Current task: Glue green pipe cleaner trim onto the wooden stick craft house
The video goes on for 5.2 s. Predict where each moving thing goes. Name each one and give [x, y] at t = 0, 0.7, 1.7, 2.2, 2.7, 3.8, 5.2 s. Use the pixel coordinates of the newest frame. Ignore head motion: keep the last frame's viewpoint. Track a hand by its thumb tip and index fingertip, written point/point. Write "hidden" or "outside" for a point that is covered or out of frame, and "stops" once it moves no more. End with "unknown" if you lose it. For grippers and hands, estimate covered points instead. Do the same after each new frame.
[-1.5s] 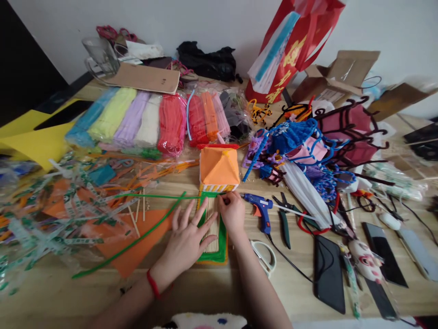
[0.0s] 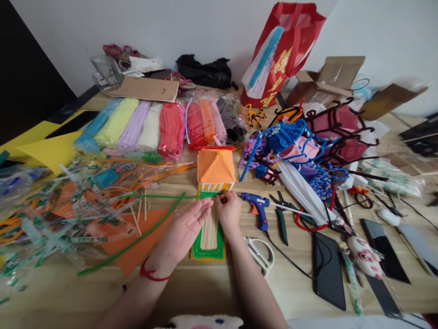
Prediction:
green pipe cleaner trim: [166, 196] [163, 198] [165, 203] [164, 202] [163, 201] [164, 196] [163, 211]
left hand: [200, 203]/[203, 202] [197, 196]/[199, 196] [202, 206]/[208, 211] [198, 203]/[202, 205] [199, 202]/[198, 203] [209, 208]/[212, 201] [194, 202]/[200, 200]
right hand: [220, 196]/[220, 203] [226, 198]/[224, 201] [209, 211]/[207, 216] [230, 205]/[228, 211] [232, 208]/[231, 213] [215, 205]/[213, 200] [217, 205]/[213, 199]

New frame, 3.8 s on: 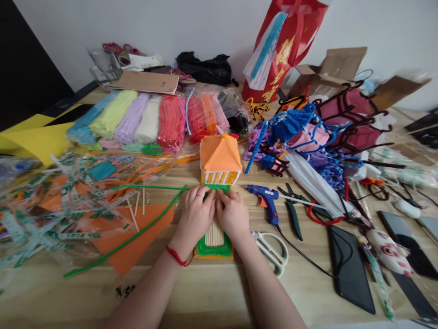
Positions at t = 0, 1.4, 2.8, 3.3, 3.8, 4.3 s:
green pipe cleaner trim: [163, 187] [162, 203] [163, 206] [163, 206] [160, 197] [162, 195]
left hand: [213, 201]/[215, 193] [196, 194]/[202, 192] [200, 195]/[204, 193] [199, 195]/[203, 193] [200, 195]/[204, 192] [225, 207]/[229, 200]
right hand: [219, 197]/[217, 193] [222, 197]/[217, 191] [211, 198]/[209, 195] [223, 195]/[218, 188] [235, 185]/[239, 190] [236, 188]/[235, 192]

